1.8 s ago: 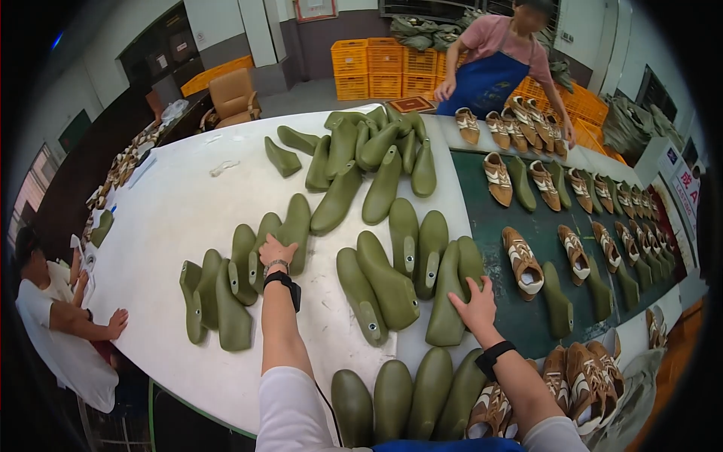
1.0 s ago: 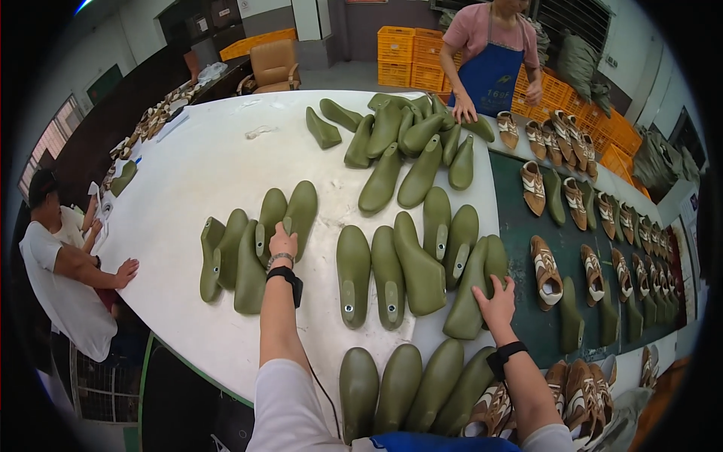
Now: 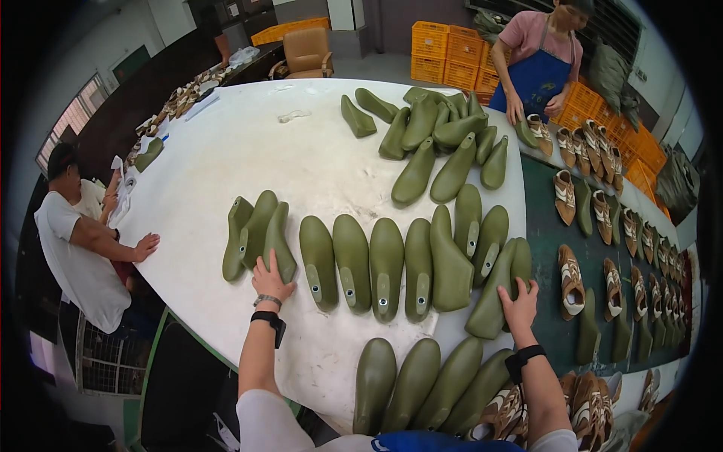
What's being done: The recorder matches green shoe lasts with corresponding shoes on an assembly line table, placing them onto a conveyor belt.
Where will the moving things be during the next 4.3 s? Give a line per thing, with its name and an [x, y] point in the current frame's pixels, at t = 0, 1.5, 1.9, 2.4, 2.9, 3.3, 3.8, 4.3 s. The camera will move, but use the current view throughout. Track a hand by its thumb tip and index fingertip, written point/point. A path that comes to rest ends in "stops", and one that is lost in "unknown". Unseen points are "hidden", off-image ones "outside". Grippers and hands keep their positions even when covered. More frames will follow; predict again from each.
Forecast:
green shoe last: [279, 242] [299, 275] stops
green shoe last: [259, 228] [346, 375] [352, 372] stops
green shoe last: [236, 238] [236, 238] [238, 231] [249, 282] [295, 361] [316, 381] [314, 366] [323, 382]
green shoe last: [521, 264] [521, 264] [521, 264] [528, 267] [538, 283] [555, 311] [563, 315] [563, 315]
brown and white sneaker: [497, 414] [497, 414] [497, 414] [497, 414] [497, 414] [497, 414] [497, 414] [583, 402]
left hand: [292, 275]/[270, 246] [334, 415]/[322, 400] [238, 264]/[224, 246] [251, 317]/[229, 296] [267, 356]/[269, 333] [314, 394]/[305, 372] [317, 376]/[301, 355] [483, 430]/[505, 395]

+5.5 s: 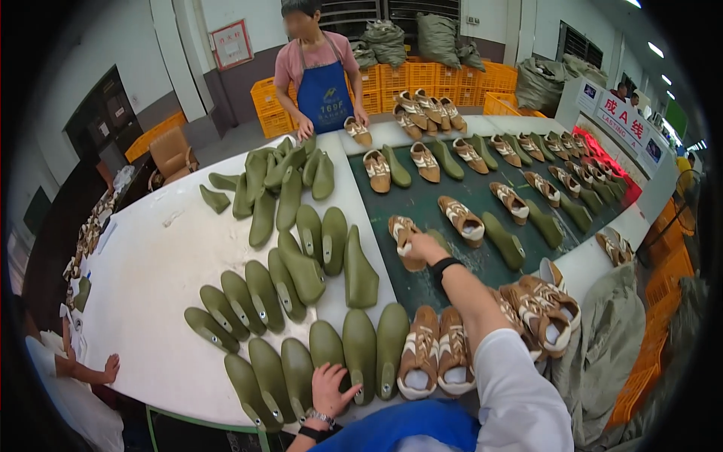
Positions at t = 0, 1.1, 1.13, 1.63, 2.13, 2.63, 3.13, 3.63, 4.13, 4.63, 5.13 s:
brown and white sneaker: [407, 242] [433, 226] stops
left hand: [360, 387]/[345, 372] [341, 379]/[333, 371] [340, 379]/[332, 371] [333, 379]/[323, 373] [329, 376]/[330, 372] [339, 376]/[333, 366] [343, 368]/[337, 359] [353, 360]/[341, 350] [369, 369]/[356, 354] [365, 368]/[356, 353] [363, 371]/[355, 355]

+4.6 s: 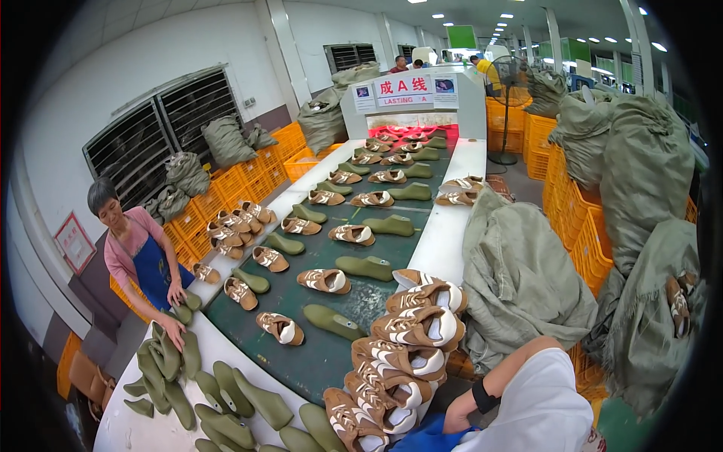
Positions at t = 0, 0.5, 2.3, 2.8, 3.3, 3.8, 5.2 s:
green shoe last: [321, 427] [321, 427] [322, 433] [285, 411] [290, 364] [294, 364] [304, 355]
brown and white sneaker: [354, 421] [354, 421] [354, 421] [354, 421] [354, 421] [354, 421] [289, 419]
right hand: outside [451, 448]/[443, 446] outside [286, 397]/[287, 399] [308, 372]/[304, 368] [312, 369]/[299, 365] [318, 379]/[310, 396]

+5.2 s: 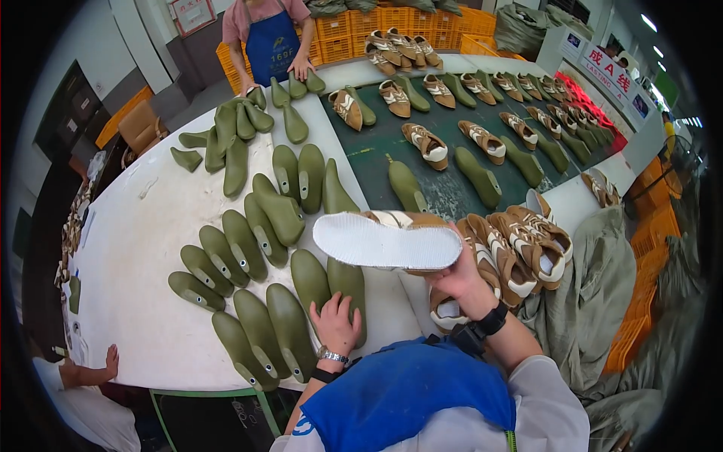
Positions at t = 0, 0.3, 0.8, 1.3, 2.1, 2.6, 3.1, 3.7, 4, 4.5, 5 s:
green shoe last: [261, 332] [261, 332] [261, 332] [261, 332] [259, 328] [293, 323] [297, 316] stops
green shoe last: [243, 350] [243, 350] [243, 350] [243, 350] [243, 350] [243, 350] [244, 346] [264, 315] [267, 322] stops
green shoe last: [291, 331] [291, 331] [291, 331] [291, 331] [293, 332] [325, 323] [330, 311] stops
green shoe last: [311, 285] [311, 285] [311, 285] [311, 285] [315, 297] [352, 301] [360, 294] stops
green shoe last: [347, 296] [347, 296] [347, 296] [347, 296] [349, 290] [387, 301] [391, 292] stops
brown and white sneaker: [387, 238] [372, 166] [373, 176] [386, 163] stops
left hand: [355, 311]/[348, 299] [357, 310]/[349, 298] [356, 319]/[350, 305] [350, 311]/[343, 299] [281, 339]/[257, 331] [316, 348]/[294, 331] [261, 365]/[231, 351] [306, 342]/[280, 325] [313, 341]/[299, 325] [305, 340]/[294, 325] [296, 338]/[287, 324]
right hand: [449, 220]/[429, 230] [387, 171]/[389, 170] [379, 193]/[380, 180] [333, 274]/[323, 266] [312, 323]/[309, 298] [344, 329]/[350, 300] [368, 312]/[374, 289] [374, 306]/[379, 289] [375, 307]/[377, 296] [368, 309]/[370, 297] [541, 281]/[551, 256]

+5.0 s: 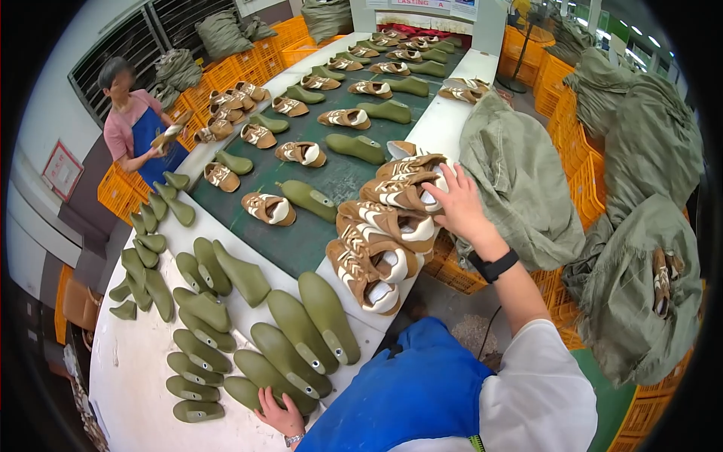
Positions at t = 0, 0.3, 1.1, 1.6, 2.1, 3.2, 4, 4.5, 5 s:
green shoe last: [243, 275] [243, 275] [243, 275] [243, 275] [243, 275] [243, 275] [233, 269] [271, 248] [274, 243]
brown and white sneaker: [416, 175] [405, 173] [324, 210] [351, 212] [367, 210] [267, 234] [413, 173] [421, 172] [422, 168]
brown and white sneaker: [398, 195] [417, 193] [363, 226] [404, 257] [390, 211] [385, 227] stops
left hand: [283, 396]/[268, 390] [273, 365]/[262, 359] [381, 225]/[347, 217] [403, 242]/[370, 229] [426, 257]/[398, 230] [277, 236]/[266, 240] [270, 292]/[233, 278] [278, 248]/[253, 252] [293, 260]/[267, 243]
right hand: [437, 213]/[426, 187] [441, 203]/[440, 183] [412, 247]/[402, 231] [407, 229]/[383, 198] [395, 211]/[378, 188] [439, 190]/[432, 175] [431, 186]/[431, 175] [441, 187]/[442, 175] [439, 195]/[441, 181]

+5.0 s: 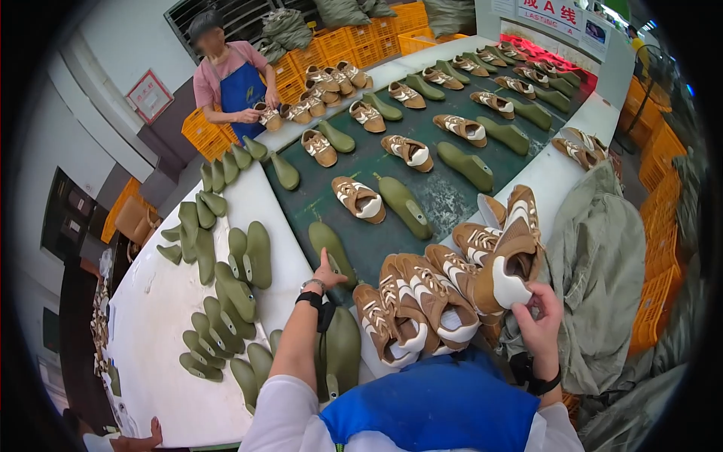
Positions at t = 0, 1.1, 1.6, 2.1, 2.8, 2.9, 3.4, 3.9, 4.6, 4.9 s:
green shoe last: [331, 253] hidden [359, 238] stops
brown and white sneaker: [512, 254] [414, 252] [412, 263] [386, 278] [326, 301] [325, 304] [322, 316] [333, 317] [336, 312] [325, 288]
left hand: [345, 277]/[324, 249] [410, 342]/[378, 309] [408, 348]/[377, 312] [375, 353]/[344, 314] [326, 358]/[292, 330] [327, 362]/[292, 336] [338, 365]/[309, 345] [352, 364]/[322, 351] [354, 362]/[321, 348] [329, 315]/[303, 290]
right hand: [513, 307]/[523, 290] [501, 265]/[501, 237] [502, 265]/[504, 239] [503, 266]/[504, 237] [495, 259]/[506, 226] [494, 258]/[506, 226] [501, 259]/[512, 229] stops

